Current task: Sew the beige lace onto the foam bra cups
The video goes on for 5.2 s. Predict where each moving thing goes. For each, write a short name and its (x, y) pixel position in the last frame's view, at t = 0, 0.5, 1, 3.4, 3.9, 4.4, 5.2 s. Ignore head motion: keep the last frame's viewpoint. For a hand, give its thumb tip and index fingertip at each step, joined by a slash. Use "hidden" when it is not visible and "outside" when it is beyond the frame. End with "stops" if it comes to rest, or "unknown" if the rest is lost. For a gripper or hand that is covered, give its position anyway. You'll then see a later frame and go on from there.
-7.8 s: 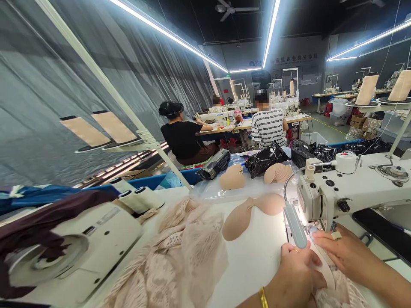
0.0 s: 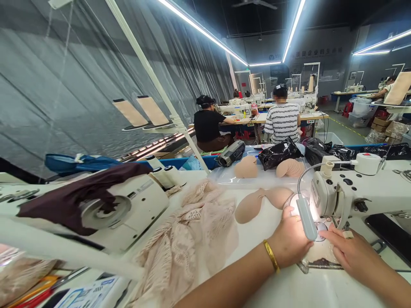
beige lace bra piece with foam cup: (318, 248) (291, 216) (257, 242) hidden hidden (286, 275) (294, 274)
left hand: (312, 237)/(311, 238) (271, 272)/(270, 249) (227, 258)/(224, 262) unknown

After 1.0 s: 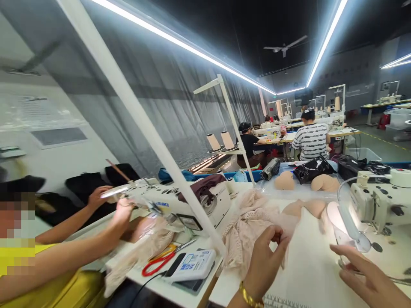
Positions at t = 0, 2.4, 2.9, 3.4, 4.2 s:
beige lace bra piece with foam cup: (305, 233) hidden hidden (332, 262) (339, 260)

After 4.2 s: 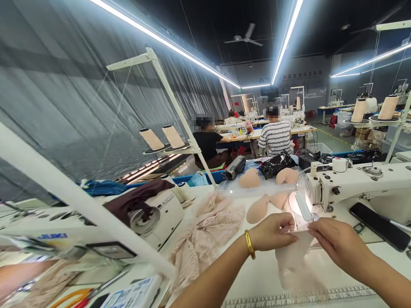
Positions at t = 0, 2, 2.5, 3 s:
beige lace bra piece with foam cup: (297, 246) (305, 243) (309, 237) (308, 235)
left hand: (294, 242)/(288, 234) (306, 238)/(306, 240) unknown
right hand: (314, 232)/(308, 236) (322, 239)/(310, 240) (323, 231)/(313, 232) (323, 229)/(315, 231)

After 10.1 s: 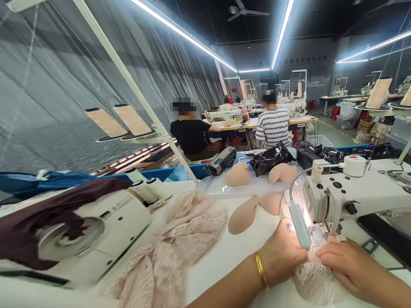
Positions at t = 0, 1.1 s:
beige lace bra piece with foam cup: (313, 264) (312, 248)
left hand: (300, 257)/(300, 264) (307, 259)/(311, 250)

